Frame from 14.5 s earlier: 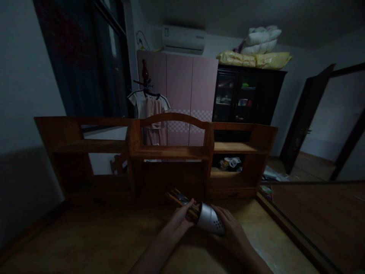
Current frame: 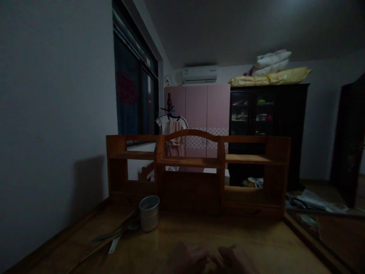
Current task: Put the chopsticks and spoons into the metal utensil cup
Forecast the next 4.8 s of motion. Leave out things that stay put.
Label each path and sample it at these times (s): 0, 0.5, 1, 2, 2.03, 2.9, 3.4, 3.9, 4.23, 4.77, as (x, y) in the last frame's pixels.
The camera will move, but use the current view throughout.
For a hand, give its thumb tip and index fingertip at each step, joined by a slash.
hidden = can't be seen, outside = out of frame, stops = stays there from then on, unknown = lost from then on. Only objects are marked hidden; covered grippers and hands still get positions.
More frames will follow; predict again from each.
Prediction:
perforated metal utensil cup: (149, 213) (149, 213) (149, 213) (149, 213) (149, 213) (152, 215) (202, 224) (210, 253) (217, 248) (217, 244)
left hand: (206, 263)/(207, 260) (206, 267)/(207, 263) (207, 269)/(204, 266) (205, 271)/(204, 269) (205, 272)/(204, 269) (157, 205)/(150, 192) (196, 237)/(201, 217) outside/(200, 222) (207, 262)/(206, 225) (210, 268)/(208, 230)
right hand: (214, 255)/(225, 270) (213, 261)/outside (212, 263)/outside (212, 263)/outside (212, 263)/outside (221, 248)/(227, 263) (224, 250)/(223, 226) (213, 262)/(211, 231) (217, 255)/(216, 229) (216, 267)/(216, 238)

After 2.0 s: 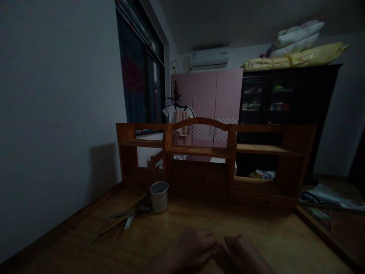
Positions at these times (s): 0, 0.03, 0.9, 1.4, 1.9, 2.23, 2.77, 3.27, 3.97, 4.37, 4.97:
perforated metal utensil cup: (159, 197) (159, 197) (161, 199) (213, 211) (220, 238) (228, 234) (227, 231) (227, 228) (223, 229) stops
left hand: (213, 253)/(213, 251) (213, 254)/(213, 251) (166, 191)/(159, 179) (205, 222)/(210, 204) (221, 262)/(209, 208) (215, 245)/(215, 212) (219, 251)/(217, 217) (217, 249)/(218, 218) (215, 234)/(219, 225) (214, 233)/(219, 235) (214, 234)/(218, 233)
right hand: (220, 246)/(228, 259) (220, 246)/(228, 259) (229, 234)/(235, 248) (233, 236)/(232, 214) (222, 246)/(221, 218) (227, 240)/(225, 216) (224, 251)/(224, 225) unknown

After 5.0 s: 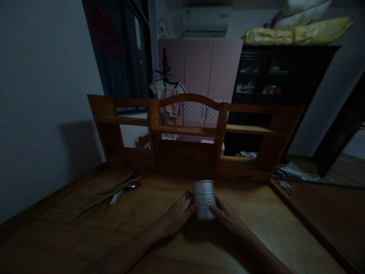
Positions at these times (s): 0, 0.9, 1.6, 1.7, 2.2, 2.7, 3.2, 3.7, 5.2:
perforated metal utensil cup: (204, 200) (202, 201) (203, 200) (203, 200) (203, 201) (205, 197) (214, 189) (211, 187) (210, 189)
left hand: (197, 204)/(201, 203) (198, 205)/(201, 201) (198, 206)/(199, 200) (198, 206)/(199, 200) (199, 207)/(199, 202) (197, 204)/(199, 200) (196, 206)/(201, 193) stops
right hand: (210, 204)/(206, 192) (208, 208)/(205, 190) (212, 207)/(208, 187) (212, 208)/(208, 187) (211, 211)/(208, 188) (207, 213)/(209, 187) (214, 200)/(218, 182) (211, 200)/(214, 183) (210, 202)/(214, 184)

